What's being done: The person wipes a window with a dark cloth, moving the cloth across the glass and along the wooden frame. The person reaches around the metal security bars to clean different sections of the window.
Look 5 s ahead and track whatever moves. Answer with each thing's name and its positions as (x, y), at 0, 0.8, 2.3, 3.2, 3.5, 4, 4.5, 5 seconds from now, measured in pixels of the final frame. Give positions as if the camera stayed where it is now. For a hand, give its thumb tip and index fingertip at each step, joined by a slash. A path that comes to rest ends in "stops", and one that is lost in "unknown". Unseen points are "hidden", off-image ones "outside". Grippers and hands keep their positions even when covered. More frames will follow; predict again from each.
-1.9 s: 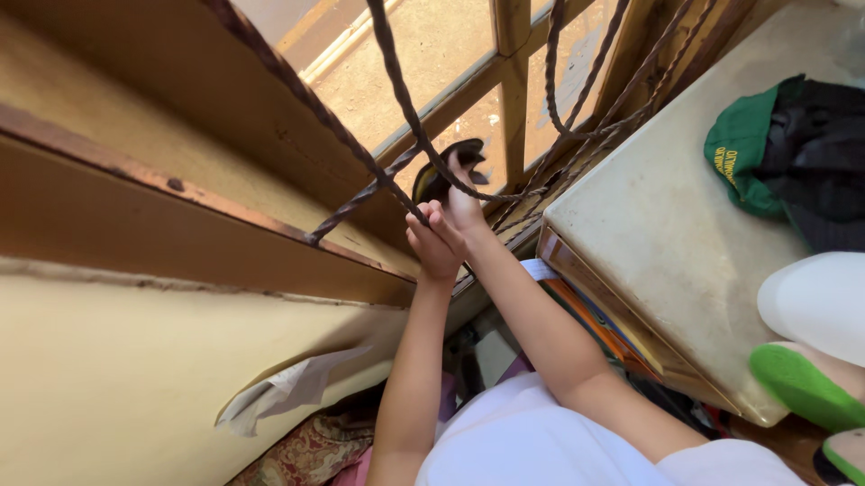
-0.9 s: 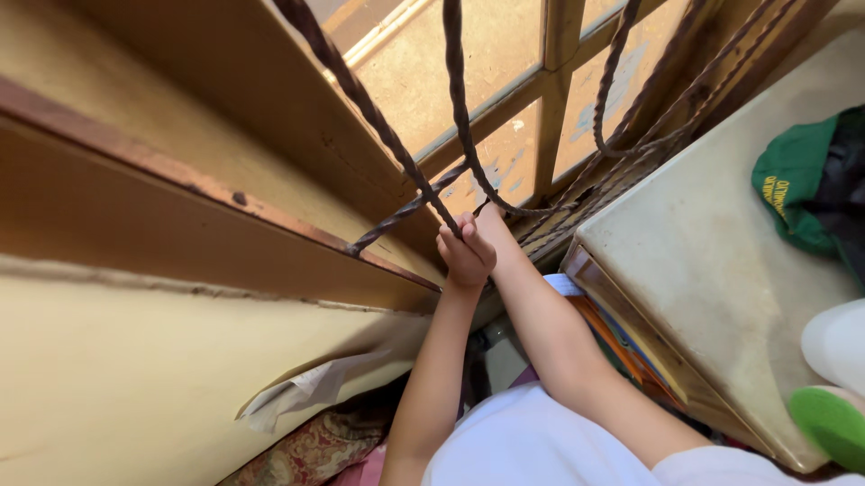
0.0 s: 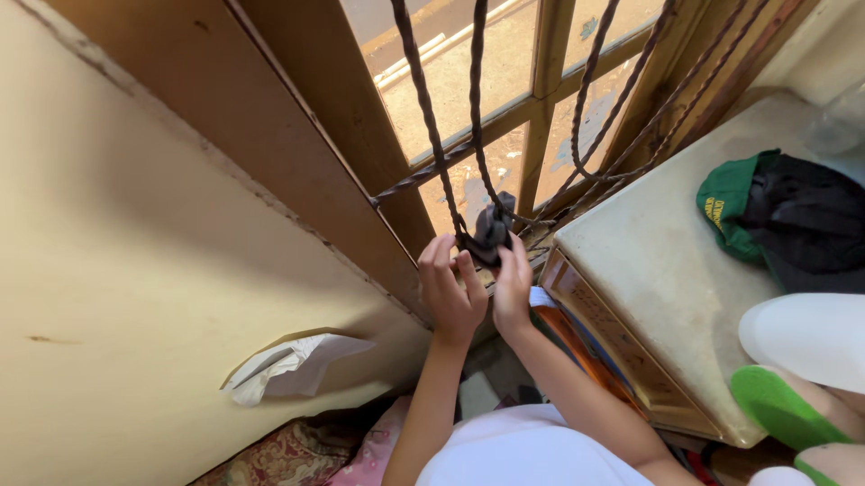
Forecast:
dark gray cleaning cloth: (491, 231) (528, 238) outside (417, 13) outside (440, 25) outside outside
left hand: (464, 251)/(451, 234) (506, 269)/(508, 249) (437, 128)/(424, 120) (430, 127)/(415, 117) stops
right hand: (505, 247)/(499, 229) (558, 252)/(548, 238) outside (392, 78)/(360, 15) outside (404, 83)/(384, 24) outside outside

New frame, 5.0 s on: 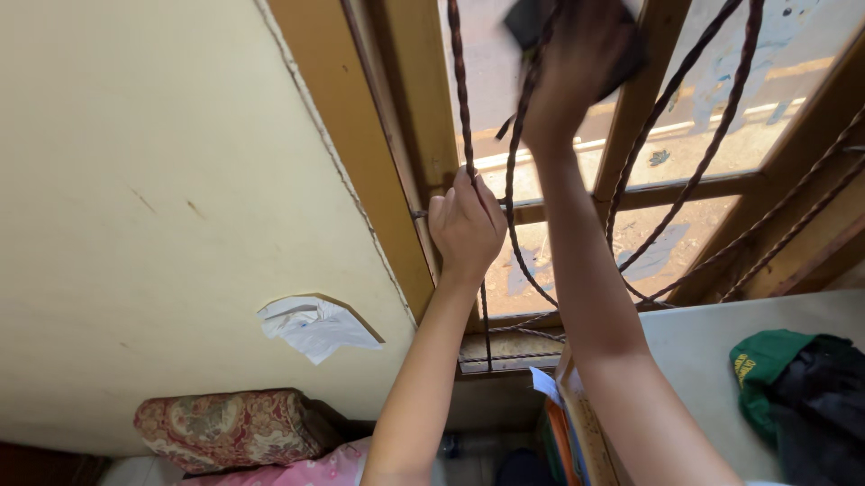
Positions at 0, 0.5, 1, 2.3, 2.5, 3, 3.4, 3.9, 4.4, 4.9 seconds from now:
dark gray cleaning cloth: (574, 38) (502, 49) (505, 122) (578, 51) (510, 89) (506, 46) (508, 155) (576, 88) (576, 100) (515, 71)
right hand: (532, 56)/(575, 2) (480, 68)/(469, 21) (475, 149)/(468, 105) (522, 52)/(549, 7) (476, 114)/(479, 76) (475, 81)/(473, 16) (477, 173)/(468, 142) (533, 76)/(569, 42) (536, 98)/(574, 67) (489, 92)/(483, 52)

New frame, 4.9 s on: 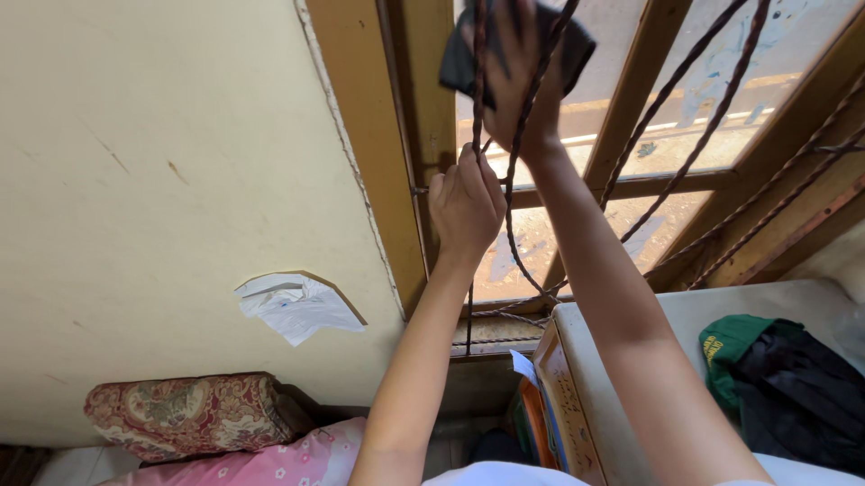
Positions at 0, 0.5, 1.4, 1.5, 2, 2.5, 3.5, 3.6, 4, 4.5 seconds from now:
dark gray cleaning cloth: (516, 49) (505, 29) (540, 56) (533, 38) (510, 83) (531, 127) (527, 132) (526, 133) (553, 127) (558, 141)
left hand: (483, 157)/(472, 144) (484, 155)/(473, 142) (491, 87)/(466, 78) (486, 75)/(473, 70) (490, 90)/(493, 110) (495, 84)/(495, 124) (496, 104)/(501, 134) stops
right hand: (488, 69)/(486, 25) (474, 60)/(484, 2) (499, 65)/(523, 22) (481, 42)/(489, 8) (479, 99)/(484, 56) (473, 147)/(488, 103) (471, 160)/(485, 118) (478, 150)/(495, 110) (513, 124)/(537, 92) (517, 125)/(571, 106)

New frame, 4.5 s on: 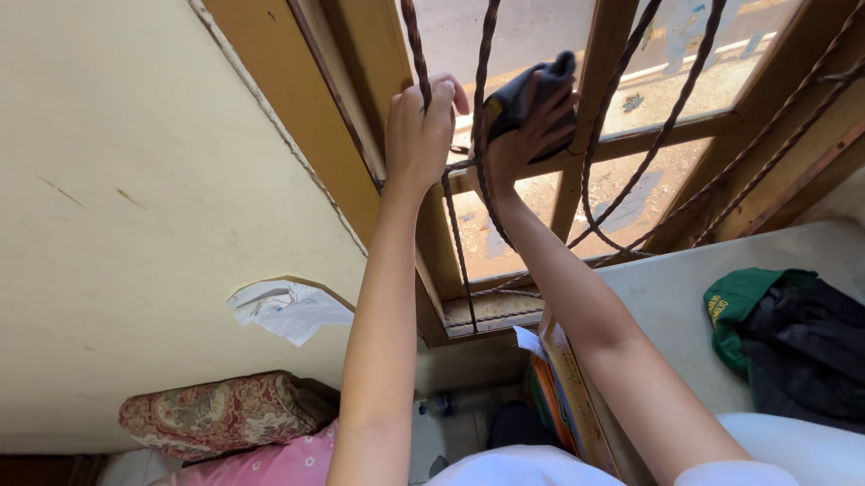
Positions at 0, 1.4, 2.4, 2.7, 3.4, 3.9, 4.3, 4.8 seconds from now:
dark gray cleaning cloth: (531, 111) (501, 12) outside outside outside outside (737, 59) (735, 20)
left hand: (443, 85)/(458, 114) (441, 74)/(456, 100) (666, 1)/outside (659, 4)/(643, 8) outside/(650, 8) stops
right hand: (487, 99)/(540, 72) (500, 38)/outside outside outside outside outside (698, 45)/(762, 29) (678, 12)/outside

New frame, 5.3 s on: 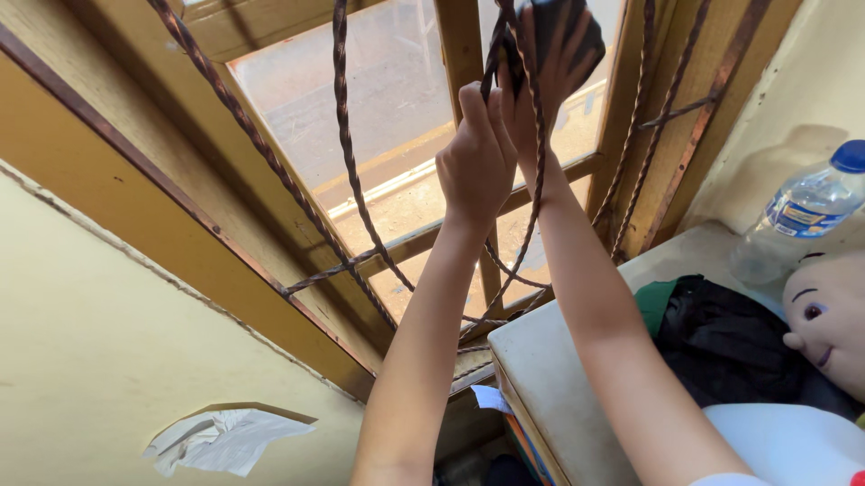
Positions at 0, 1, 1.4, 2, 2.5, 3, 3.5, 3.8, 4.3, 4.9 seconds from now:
dark gray cleaning cloth: (554, 43) (578, 20) (589, 102) (582, 15) (580, 113) (522, 38) (559, 117) (565, 47) (579, 68) (579, 115)
right hand: (504, 57)/(525, 12) (529, 7)/outside (552, 104)/(599, 78) (528, 13)/outside (549, 111)/(596, 93) (499, 51)/(497, 11) (516, 119)/(559, 93) (520, 57)/(547, 18) (544, 76)/(586, 43) (542, 114)/(587, 94)

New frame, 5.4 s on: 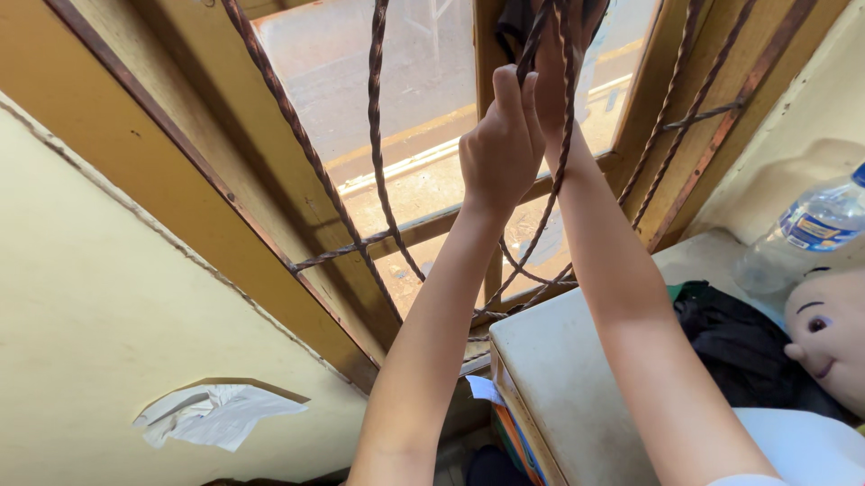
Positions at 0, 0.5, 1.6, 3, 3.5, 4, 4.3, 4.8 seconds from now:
dark gray cleaning cloth: (547, 23) (563, 74) (624, 15) (538, 35) (579, 115) (610, 35) (608, 78) (610, 126)
right hand: (531, 26)/outside (509, 98)/(530, 62) (583, 4)/outside (555, 26)/(555, 23) (500, 137)/(525, 116) (569, 22)/(607, 0) (565, 88)/(624, 62) (576, 137)/(591, 137)

